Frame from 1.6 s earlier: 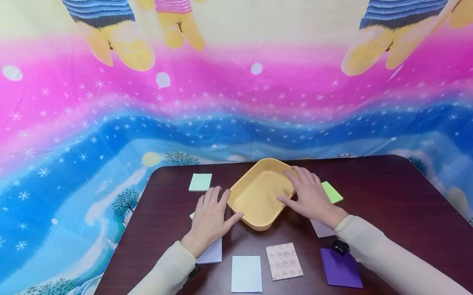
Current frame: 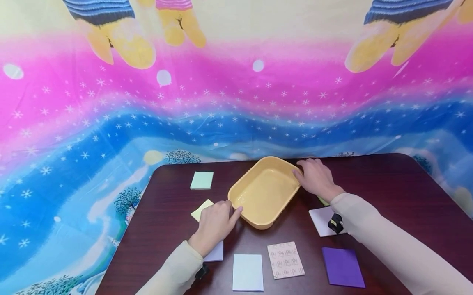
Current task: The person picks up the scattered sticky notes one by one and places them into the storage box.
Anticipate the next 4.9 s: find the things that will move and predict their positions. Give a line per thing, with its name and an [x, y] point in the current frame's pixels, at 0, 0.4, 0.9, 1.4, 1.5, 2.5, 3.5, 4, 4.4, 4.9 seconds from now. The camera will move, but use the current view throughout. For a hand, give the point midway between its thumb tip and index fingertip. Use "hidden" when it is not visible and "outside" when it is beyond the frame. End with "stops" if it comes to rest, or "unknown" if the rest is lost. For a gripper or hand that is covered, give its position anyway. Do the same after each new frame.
left hand: [237, 214] [238, 215] [237, 213] [235, 210] [234, 209] [228, 203] [226, 196] [225, 194] [226, 191] [226, 189]
right hand: [299, 167] [299, 169] [301, 171] [304, 174] [304, 175] [307, 183] [307, 188] [307, 192] [306, 195] [305, 198]

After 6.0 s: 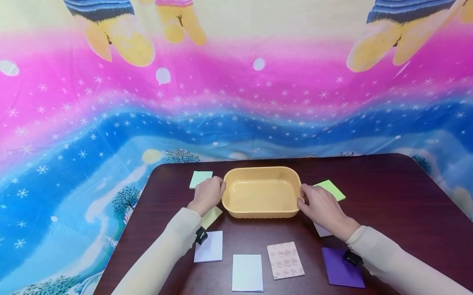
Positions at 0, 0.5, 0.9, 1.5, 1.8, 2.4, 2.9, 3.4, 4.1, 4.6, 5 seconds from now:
left hand: [226, 187] [226, 188] [226, 186] [230, 185] [233, 186] [239, 189] [243, 192] [248, 196] [254, 198] [259, 201] [263, 202]
right hand: [305, 200] [303, 199] [302, 193] [295, 186] [292, 188] [288, 193] [287, 196] [287, 197] [291, 197] [297, 193] [302, 189]

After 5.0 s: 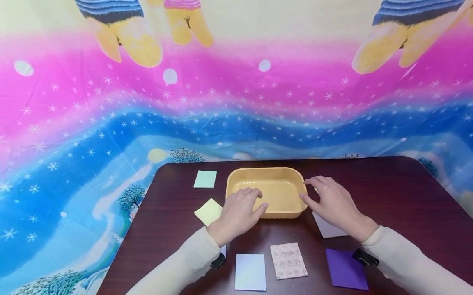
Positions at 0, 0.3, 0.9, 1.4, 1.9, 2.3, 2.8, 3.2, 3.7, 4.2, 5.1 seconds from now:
lime green sticky note pad with white back: [332, 192] [332, 192] [332, 192] [332, 192] [332, 192] [332, 192] [327, 191] [326, 190] [327, 190] [326, 190] [324, 185]
left hand: [267, 202] [269, 201] [272, 201] [276, 201] [281, 203] [284, 203] [289, 202] [292, 202] [295, 203] stops
right hand: [306, 189] [311, 187] [320, 183] [324, 184] [327, 185] [328, 185] [326, 189] [326, 191] [328, 193] [329, 195] [333, 194]

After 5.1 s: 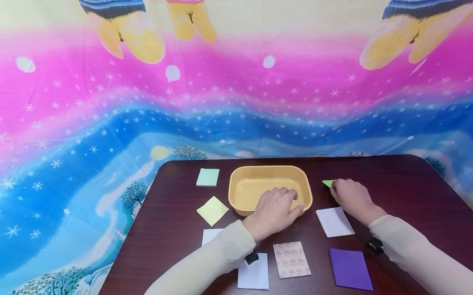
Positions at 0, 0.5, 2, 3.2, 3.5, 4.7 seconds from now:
lime green sticky note pad with white back: [333, 186] [334, 181] [330, 178] [319, 175] [315, 177] [302, 180]
left hand: [302, 204] [302, 203] [305, 196] [300, 191] [298, 190] [290, 188]
right hand: [338, 193] [343, 187] [337, 176] [327, 174] [323, 176] [308, 176]

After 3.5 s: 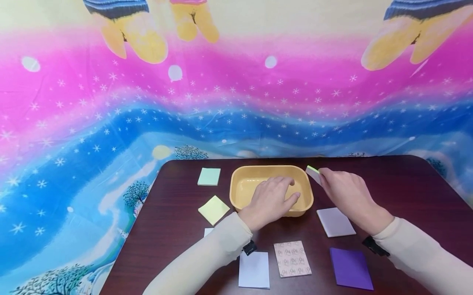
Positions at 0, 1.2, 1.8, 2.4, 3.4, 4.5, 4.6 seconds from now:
lime green sticky note pad with white back: [316, 177] [303, 180] [296, 183] [292, 186] [287, 190] [284, 196] [283, 196]
left hand: [299, 189] [291, 188] [287, 187] [283, 188] [276, 187] stops
right hand: [324, 176] [309, 175] [302, 179] [297, 181] [291, 184] [286, 188] [285, 187]

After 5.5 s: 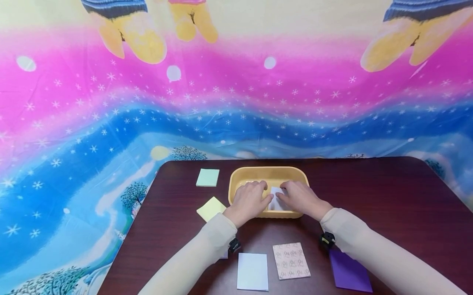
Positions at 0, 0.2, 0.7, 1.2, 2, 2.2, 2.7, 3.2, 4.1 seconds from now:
right hand: [283, 196] [282, 195] [281, 191] [281, 190] [278, 190] [278, 190] [277, 192] [278, 194] [271, 199]

